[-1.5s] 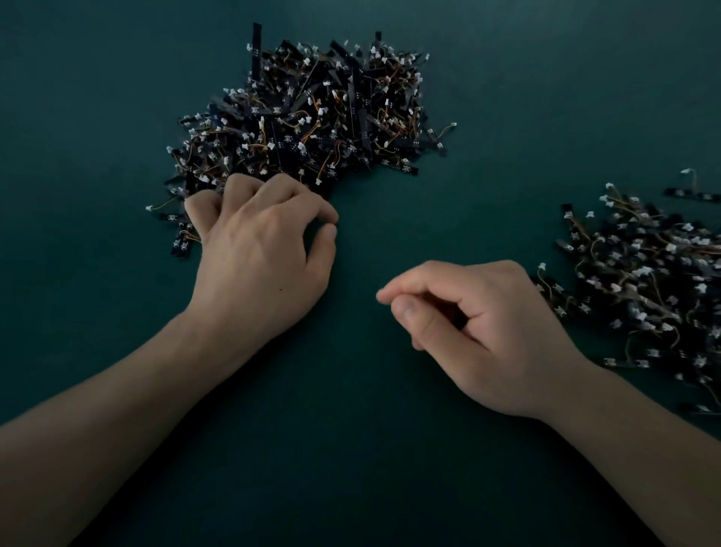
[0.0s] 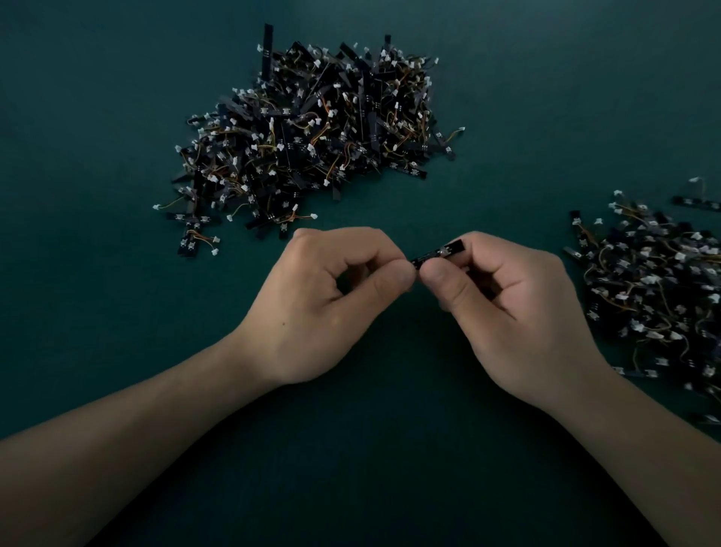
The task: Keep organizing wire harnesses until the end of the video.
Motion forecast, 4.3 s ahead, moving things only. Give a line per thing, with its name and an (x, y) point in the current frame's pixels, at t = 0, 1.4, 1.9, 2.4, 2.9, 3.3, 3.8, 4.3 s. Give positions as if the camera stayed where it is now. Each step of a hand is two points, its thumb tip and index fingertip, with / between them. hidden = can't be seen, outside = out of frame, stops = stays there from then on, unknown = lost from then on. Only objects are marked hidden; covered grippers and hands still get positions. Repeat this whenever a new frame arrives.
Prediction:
black strip wire harness with white connector: (435, 255) (412, 291) (416, 290) (417, 295) (406, 295) hidden hidden hidden
black strip wire harness with white connector: hidden hidden hidden hidden hidden hidden (364, 252) (402, 293)
left hand: (403, 262)/(398, 291) (388, 275)/(369, 308) (390, 274)/(374, 307) (391, 283)/(374, 311) (387, 263)/(371, 298) (338, 264)/(355, 245) (359, 257)/(375, 238) (393, 273)/(394, 280)
right hand: (423, 259)/(436, 294) (423, 284)/(437, 328) (433, 285)/(442, 328) (435, 285)/(450, 330) (418, 291)/(456, 342) (409, 303)/(377, 266) (428, 278)/(412, 277) (409, 288)/(407, 293)

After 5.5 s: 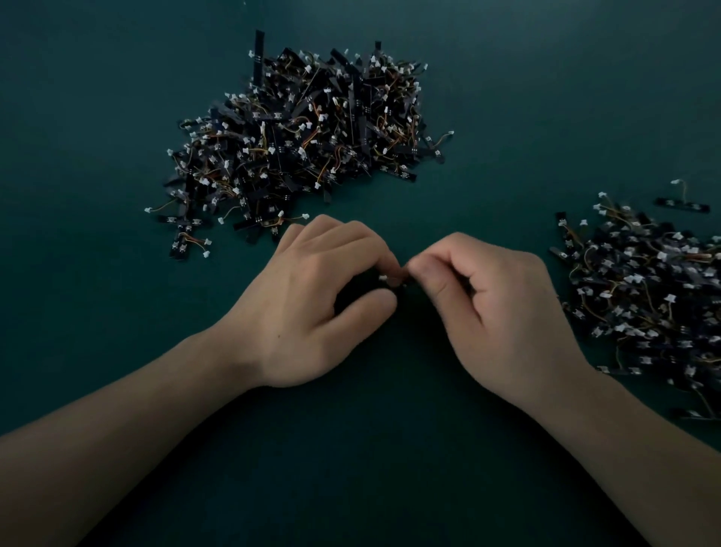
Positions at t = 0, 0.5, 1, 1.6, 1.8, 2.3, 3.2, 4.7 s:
black strip wire harness with white connector: (403, 277) (406, 271) (403, 277) (399, 289) (403, 291) (402, 295) hidden hidden
left hand: (390, 292)/(393, 285) (385, 275)/(376, 289) (379, 272)/(375, 292) (375, 278)/(371, 299) (382, 281)/(373, 304) (378, 282)/(372, 301) (320, 243)/(365, 240) (377, 266)/(364, 301)
right hand: (423, 254)/(417, 278) (427, 253)/(427, 296) (412, 276)/(432, 313) (409, 287)/(434, 325) (413, 287)/(435, 325) (410, 298)/(435, 333) (416, 282)/(403, 272) (429, 265)/(425, 299)

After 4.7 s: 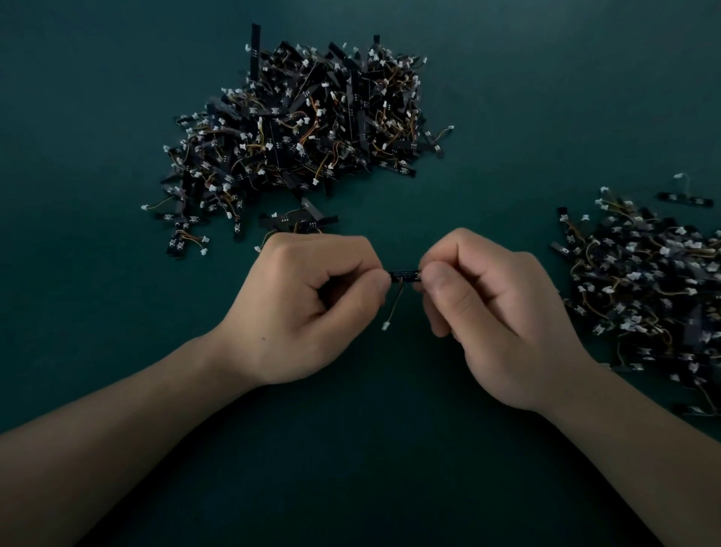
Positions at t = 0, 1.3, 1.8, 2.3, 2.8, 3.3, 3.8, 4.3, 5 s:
black strip wire harness with white connector: (404, 276) (400, 284) (398, 290) (400, 301) hidden hidden hidden hidden hidden
black strip wire harness with white connector: hidden hidden hidden hidden hidden (331, 230) (419, 255) (437, 257) (403, 259)
black strip wire harness with white connector: hidden hidden hidden hidden hidden hidden (406, 286) (409, 257) (409, 257)
left hand: (376, 263)/(364, 299) (372, 266)/(351, 306) (369, 271)/(345, 308) (372, 280)/(349, 315) (310, 238)/(338, 197) (342, 226)/(369, 221) (376, 253)/(401, 223) (375, 253)/(384, 191) (376, 244)/(375, 255)
right hand: (429, 262)/(425, 296) (415, 271)/(427, 301) (411, 283)/(427, 311) (418, 291)/(432, 322) (433, 267)/(409, 253) (413, 269)/(408, 248) (417, 265)/(426, 286) (430, 258)/(431, 248) (425, 254)/(416, 280)

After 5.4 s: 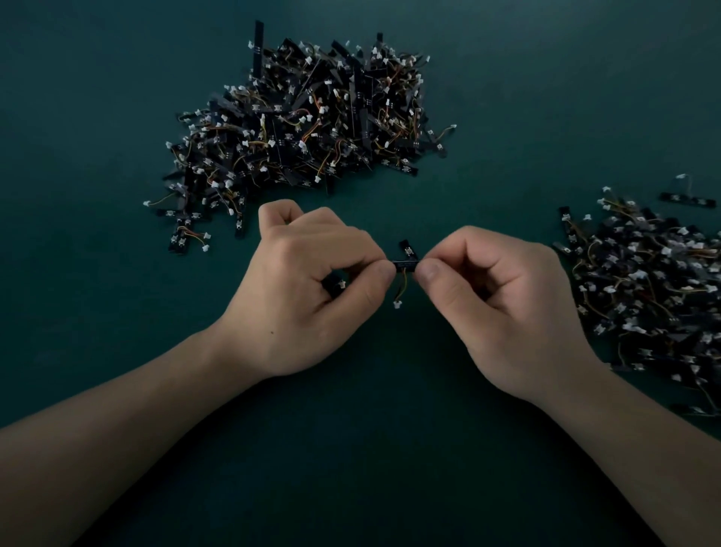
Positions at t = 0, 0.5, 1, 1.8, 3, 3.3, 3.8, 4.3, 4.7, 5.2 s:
black strip wire harness with white connector: (404, 266) (401, 272) (398, 285) hidden hidden hidden hidden hidden hidden hidden
black strip wire harness with white connector: (411, 255) (411, 255) (411, 255) (414, 259) (404, 280) (407, 280) (402, 293) (404, 312) (650, 180) hidden
left hand: (381, 252)/(373, 290) (377, 256)/(366, 295) (372, 260)/(367, 294) (367, 250)/(377, 250) (382, 260)/(374, 295) (386, 257)/(378, 292) (379, 268)/(366, 303) (387, 281)/(371, 311) (324, 267)/(349, 253) (344, 248)/(363, 252)
right hand: (419, 264)/(427, 293) (416, 274)/(423, 301) (407, 289)/(432, 327) (422, 277)/(433, 266) (422, 274)/(448, 324) (427, 273)/(452, 325) (419, 284)/(458, 335) (410, 308)/(472, 349) (473, 245)/(461, 177) (418, 272)/(409, 248)

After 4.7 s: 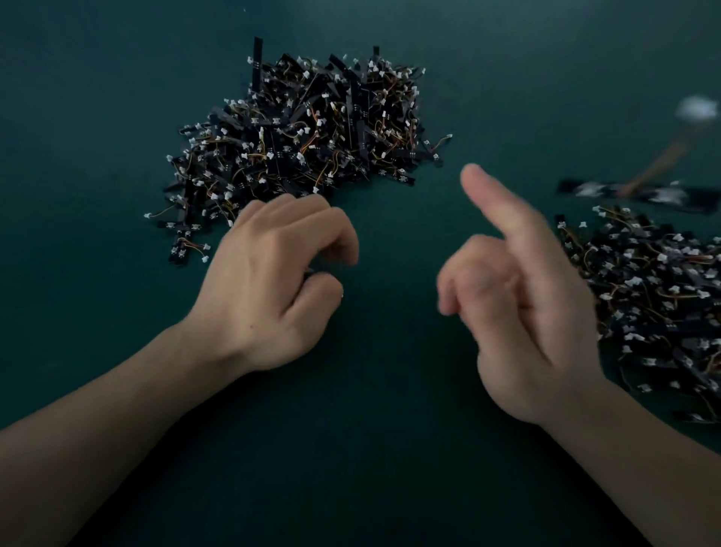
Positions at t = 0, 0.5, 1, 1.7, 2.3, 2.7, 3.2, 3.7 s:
black strip wire harness with white connector: hidden (343, 261) (397, 289) (398, 284) (400, 294) (399, 302) (398, 314) (397, 314)
left hand: (322, 278)/(346, 263) (341, 258)/(361, 262) (400, 292)/(389, 263) (379, 276)/(364, 303) (382, 277)/(355, 310) (381, 286)/(355, 319) (380, 288)/(359, 319) (380, 286)/(364, 316)
right hand: (468, 255)/(455, 188) (415, 282)/(405, 258) (406, 283)/(414, 307) (416, 273)/(425, 309) (418, 284)/(425, 316) (415, 292)/(421, 323) (407, 308)/(457, 348) (400, 312)/(469, 350)

